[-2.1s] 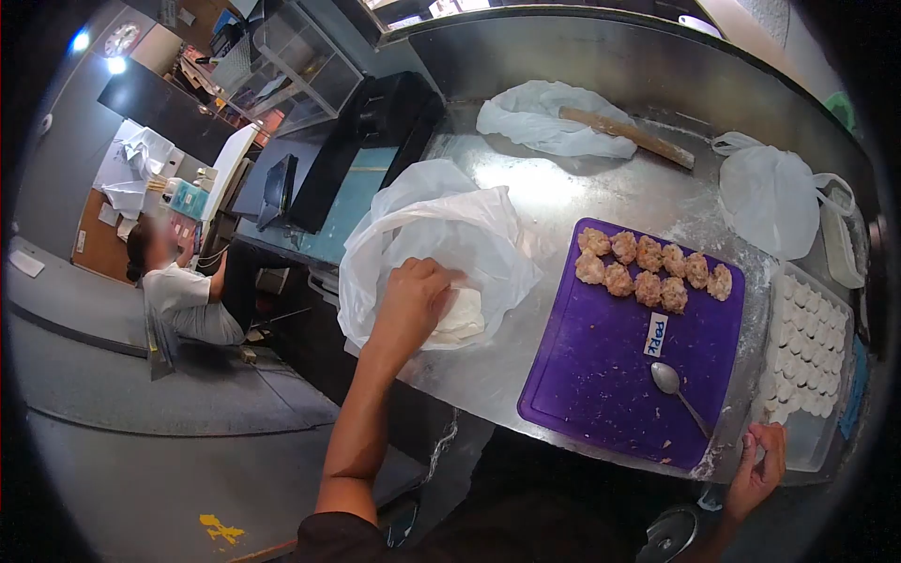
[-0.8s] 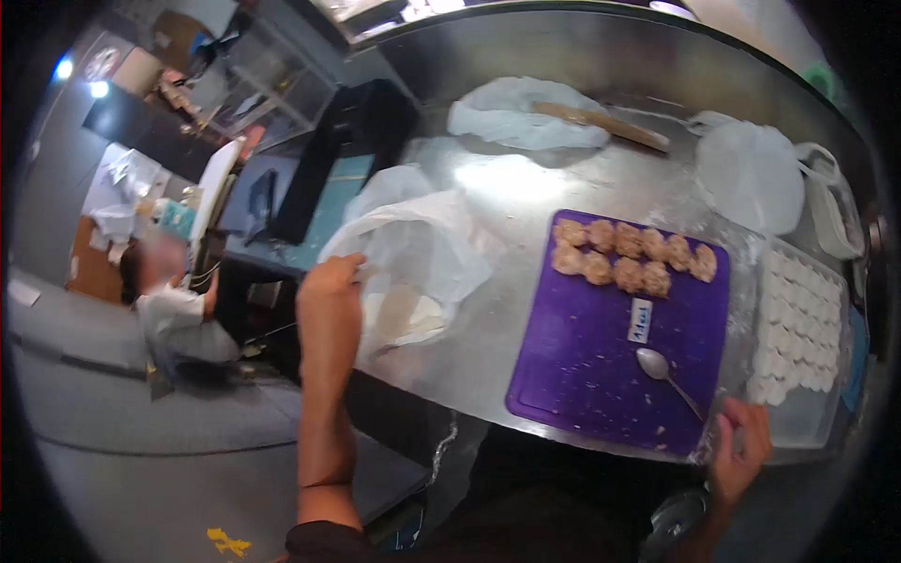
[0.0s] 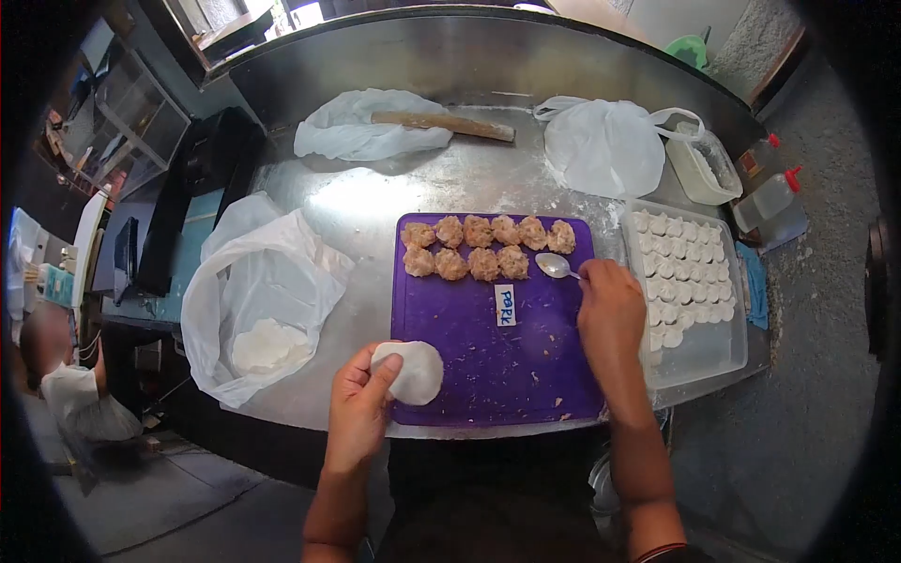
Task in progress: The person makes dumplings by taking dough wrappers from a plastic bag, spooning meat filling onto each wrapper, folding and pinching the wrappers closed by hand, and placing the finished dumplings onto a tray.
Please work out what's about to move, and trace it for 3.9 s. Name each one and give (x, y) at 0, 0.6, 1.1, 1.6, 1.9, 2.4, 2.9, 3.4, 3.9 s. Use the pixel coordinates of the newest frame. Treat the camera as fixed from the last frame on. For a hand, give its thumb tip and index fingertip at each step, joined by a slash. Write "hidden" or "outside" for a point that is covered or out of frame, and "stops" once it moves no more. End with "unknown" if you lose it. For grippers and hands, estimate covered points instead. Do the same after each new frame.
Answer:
round white dough wrapper: (410, 372) (427, 361) (463, 356) (449, 349) (448, 352) (451, 360) (430, 349) (465, 380) (467, 396)
metal spoon: (562, 269) (548, 299) (506, 326) (498, 343) (496, 359) (481, 349) (495, 354) (509, 362) (509, 362)
ball of pork filling: (512, 262) (527, 294) (471, 351) (459, 346) (456, 348) (458, 359) (439, 345) (469, 379) (474, 393)
left hand: (396, 356)/(408, 342) (403, 357)/(422, 333) (449, 370)/(459, 325) (434, 364)/(442, 322) (432, 368)/(442, 322) (435, 375)/(448, 323) (402, 351)/(422, 317) (431, 351)/(459, 335) (446, 366)/(456, 355)
right hand: (587, 275)/(588, 271) (574, 311)/(574, 302) (547, 337)/(548, 329) (531, 353)/(534, 346) (536, 363)/(537, 359) (530, 355)/(529, 347) (537, 366)/(538, 360) (489, 416)/(479, 413) (479, 421)/(468, 415)

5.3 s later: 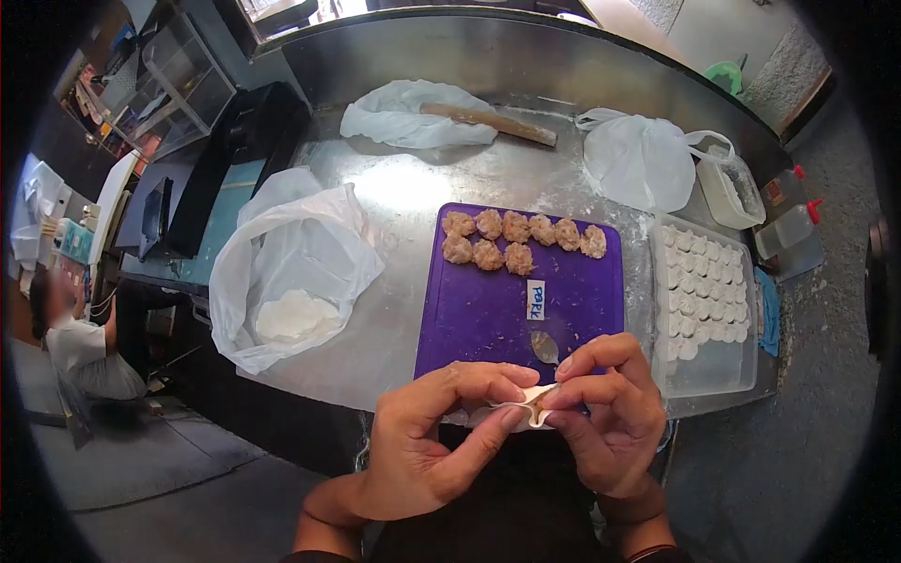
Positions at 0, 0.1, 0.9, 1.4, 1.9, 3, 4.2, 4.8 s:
round white dough wrapper: (531, 405) (528, 402) (522, 395) (519, 398) (522, 402) (544, 416) (568, 411) (571, 399)
left hand: (512, 411)/(516, 392) (513, 405)/(519, 388) (500, 399)/(501, 386) (501, 408)/(504, 396) (510, 405)/(510, 394) (540, 423)/(541, 406) (547, 442)/(544, 423) (556, 413)/(556, 395)
right hand: (534, 413)/(550, 396) (527, 412)/(543, 394) (529, 403)/(546, 384) (514, 399)/(531, 382) (540, 391)/(548, 380) (546, 417)/(561, 396) (582, 405)/(604, 388) (581, 415)/(604, 392)

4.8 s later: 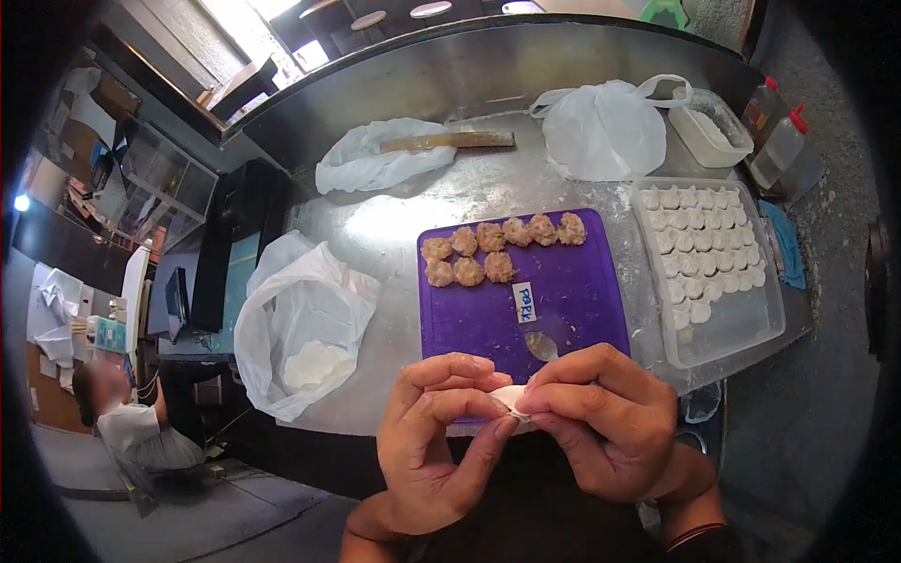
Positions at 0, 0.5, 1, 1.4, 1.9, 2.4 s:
round white dough wrapper: (512, 404) (523, 416) (526, 416) (534, 413) (537, 420) (547, 419)
left hand: (510, 417)/(498, 402) (503, 432)/(499, 416) (528, 433)/(511, 413) (536, 433)/(520, 408) (531, 434)/(527, 418) (536, 446)/(533, 423)
right hand: (523, 418)/(533, 395) (532, 403)/(545, 390) (535, 419)/(551, 400) (539, 425)/(552, 409) (536, 421)/(556, 403) (542, 448)/(556, 434)

